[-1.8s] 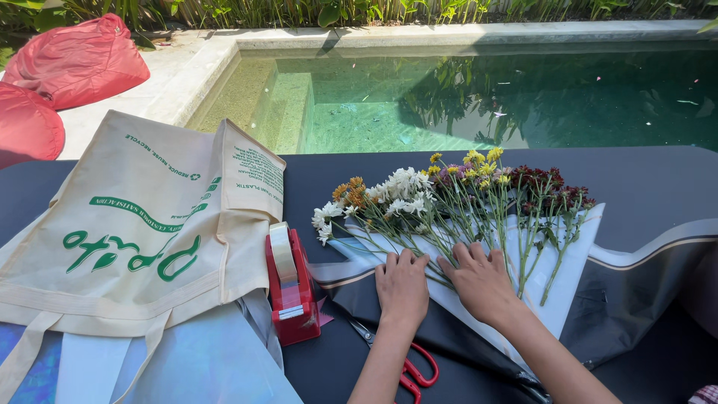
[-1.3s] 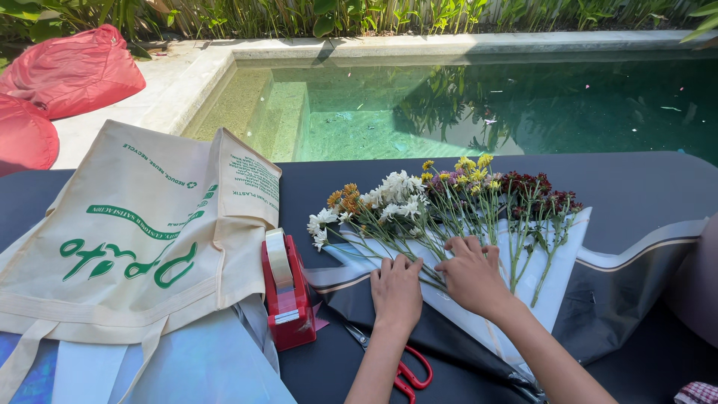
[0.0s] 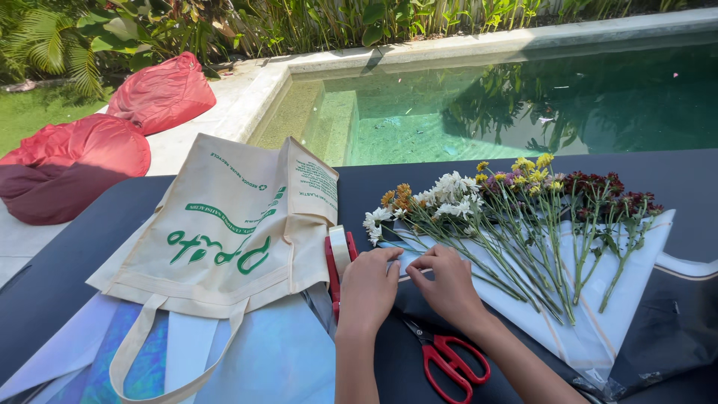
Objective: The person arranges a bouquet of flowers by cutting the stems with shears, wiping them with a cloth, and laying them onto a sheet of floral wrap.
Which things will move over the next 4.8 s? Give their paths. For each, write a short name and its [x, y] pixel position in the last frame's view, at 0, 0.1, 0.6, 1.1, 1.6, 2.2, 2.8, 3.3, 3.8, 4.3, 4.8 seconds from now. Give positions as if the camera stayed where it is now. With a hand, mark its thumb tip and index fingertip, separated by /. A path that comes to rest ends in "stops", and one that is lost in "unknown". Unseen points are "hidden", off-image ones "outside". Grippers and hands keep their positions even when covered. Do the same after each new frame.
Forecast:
strip of clear tape: hidden hidden [346, 298] [346, 297] [349, 297] [438, 258] hidden hidden hidden hidden hidden
white flower sprig: [471, 241] [471, 241] [471, 241] [471, 241] [471, 241] [471, 241] [463, 225] [460, 226] [461, 223] [459, 220] [456, 218]
left hand: [397, 262]/[401, 250] [367, 273]/[366, 258] [335, 306]/[337, 292] [335, 305]/[336, 290] [336, 305]/[336, 290] [417, 269]/[422, 252] [443, 245]/[449, 239] [445, 243]/[451, 238] [451, 240]/[454, 236] [461, 243]/[453, 241] [460, 245]/[457, 239]
right hand: [409, 268]/[408, 273] [382, 275]/[381, 284] [352, 289]/[351, 294] [350, 297]/[353, 306] [360, 310]/[360, 314] [463, 258]/[461, 263] [463, 240]/[460, 233] [469, 238]/[466, 224] [465, 229]/[462, 226] [465, 231]/[460, 236] [474, 234]/[464, 239]

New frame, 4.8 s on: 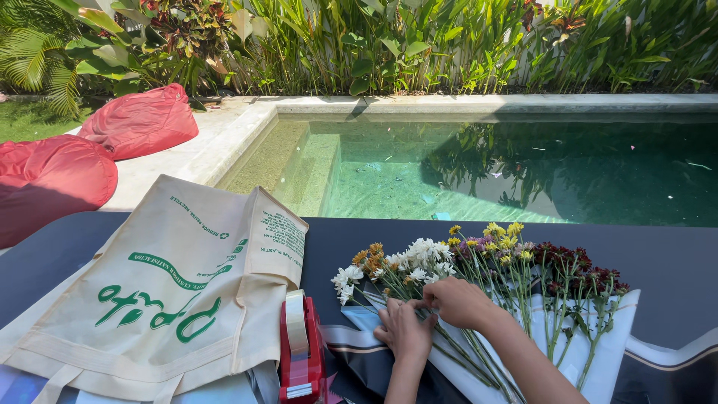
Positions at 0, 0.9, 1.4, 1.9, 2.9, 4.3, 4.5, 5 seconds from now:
white flower sprig: [430, 287] [429, 286] [433, 289] [434, 287] [436, 286] [439, 306] stops
left hand: [433, 316]/[430, 309] [420, 303]/[423, 309] [420, 303]/[424, 311] [422, 307]/[421, 302] [418, 306]/[422, 297] [443, 374]/[407, 338] [440, 373]/[406, 336] [448, 382]/[449, 359]
right hand: [448, 306]/[437, 311] [439, 301]/[437, 307] [430, 303]/[439, 310] [431, 304]/[430, 304] [427, 304]/[433, 307] [482, 382]/[492, 341] [473, 380]/[488, 332] [523, 399]/[511, 366]

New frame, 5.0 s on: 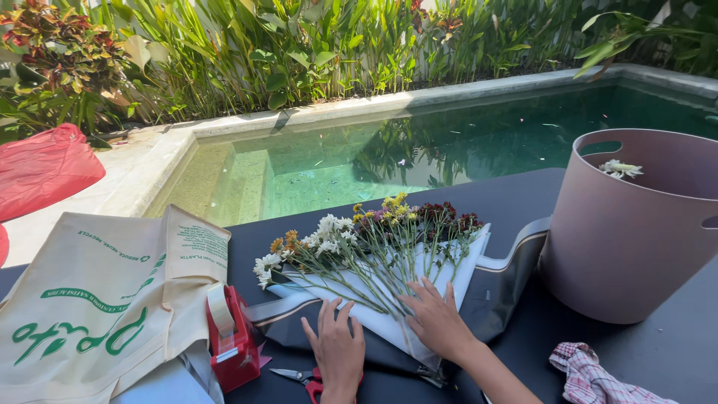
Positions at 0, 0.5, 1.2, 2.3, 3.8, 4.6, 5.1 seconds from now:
white flower stem: hidden hidden [676, 167] [673, 173] [587, 127] outside outside
left hand: [354, 320]/[354, 304] [466, 316]/[473, 303] [614, 206]/[640, 200] [615, 162]/[649, 155] [601, 121]/[593, 121] outside outside
right hand: [409, 317]/[400, 298] [501, 327]/[487, 318] [712, 156]/[692, 162] [674, 173]/[665, 166] [683, 146]/[674, 142] outside outside

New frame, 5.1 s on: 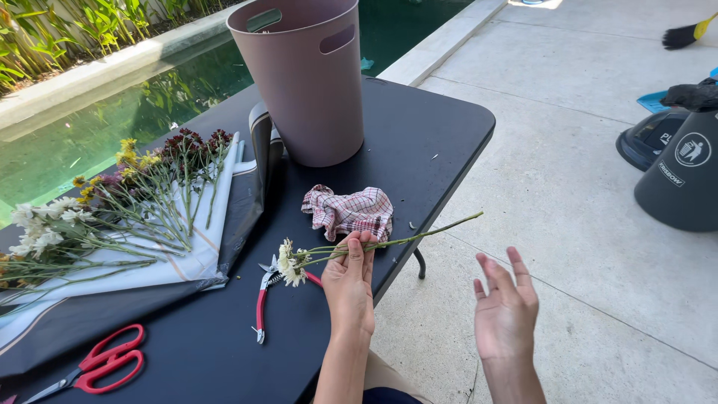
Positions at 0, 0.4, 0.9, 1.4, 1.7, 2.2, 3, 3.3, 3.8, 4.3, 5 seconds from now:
white flower stem: [376, 245] [416, 237] [421, 244] [418, 247] [415, 245] [416, 247] [405, 238] [405, 241] [294, 246] [186, 298] [334, 225]
red-handled pruning shears: [273, 285] [273, 285] [273, 285] [273, 285] [273, 285] [273, 285] [273, 285] [273, 285] [273, 285] [273, 285] [458, 261]
left hand: [355, 241]/[361, 232] [399, 231]/[404, 226] [404, 237]/[407, 231] [401, 238]/[405, 233] [399, 238]/[403, 233] [403, 239]/[409, 235] [404, 241]/[407, 229] [400, 239]/[405, 233] [287, 245]/[292, 239] [173, 302]/[182, 292] [321, 227]/[327, 221]
right hand: [490, 263]/[513, 247] [516, 264]/[535, 265] [529, 270]/[542, 276] [512, 266]/[521, 255] [522, 262]/[523, 265] [508, 268]/[519, 252] [513, 262]/[514, 258] [506, 263]/[517, 248] [368, 287]/[367, 264] [248, 334]/[284, 269] [457, 280]/[442, 261]

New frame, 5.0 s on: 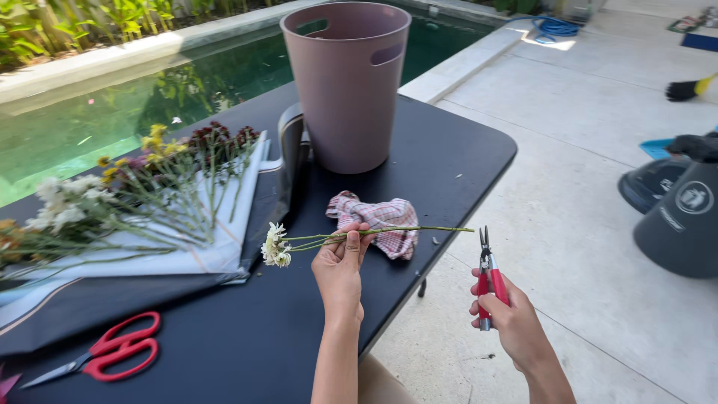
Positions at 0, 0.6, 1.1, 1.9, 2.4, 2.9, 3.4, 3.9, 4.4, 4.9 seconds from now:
white flower stem: [366, 231] [420, 228] [374, 230] [251, 263] [335, 222] [428, 244] [428, 243] [427, 240] [417, 231] [419, 234]
red-handled pruning shears: [487, 278] [526, 285] [486, 271] [294, 302] stops
red and white checkered cloth: [376, 221] [376, 221] [376, 221] [359, 217] [425, 231] [429, 299] [425, 311] [429, 318] [424, 314] [474, 311]
left hand: [354, 231]/[358, 226] [415, 226]/[419, 222] [368, 229]/[371, 224] [241, 266]/[245, 258] [332, 215]/[337, 212] [434, 241]/[436, 244] [434, 243]/[435, 241] [436, 236]/[437, 250] [421, 220]/[427, 231] [422, 222]/[427, 230]
right hand: [483, 298]/[467, 277] [518, 302]/[504, 285] [466, 282]/[482, 266] [354, 227]/[358, 207] [439, 232]/[427, 214] [434, 261]/[420, 258] [437, 279]/[425, 269] [445, 295]/[432, 295] [436, 301]/[423, 296] [497, 301]/[475, 299]

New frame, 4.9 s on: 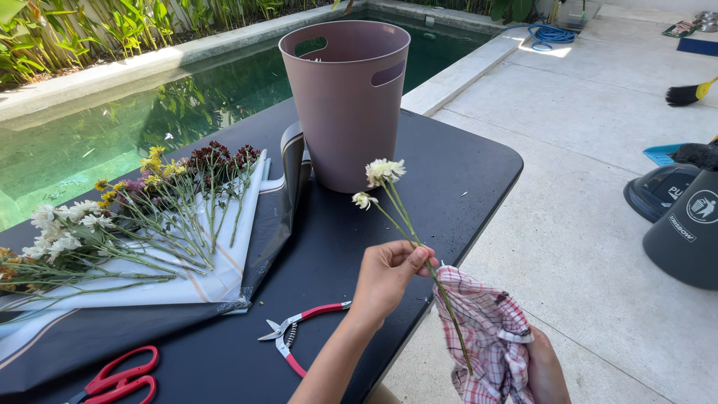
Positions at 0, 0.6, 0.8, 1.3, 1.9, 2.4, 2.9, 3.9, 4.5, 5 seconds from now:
white flower stem: [426, 260] [449, 280] [457, 283] [461, 279] [439, 263] [440, 255] [437, 260] [441, 255] [417, 248] [401, 237]
red and white checkered cloth: [485, 334] [493, 328] [449, 354] [469, 341] [449, 354] [448, 334] [470, 340] [516, 335] [448, 359] [432, 343]
left hand: [429, 248]/[435, 255] [453, 270]/[460, 278] [461, 281]/[455, 294] [470, 280]/[469, 296] [438, 260]/[444, 273] [440, 260]/[451, 266] [441, 263]/[452, 270] [452, 261]/[452, 276] [421, 239]/[428, 251] [402, 229]/[412, 232]
right hand: [510, 325]/[486, 323] [516, 320]/[486, 274] [467, 323]/[452, 313] [499, 304]/[483, 290] [452, 327]/[443, 313] [455, 306]/[442, 299] [479, 306]/[471, 309] [580, 296]/[520, 291] [448, 326]/[432, 311] [447, 323]/[434, 313]

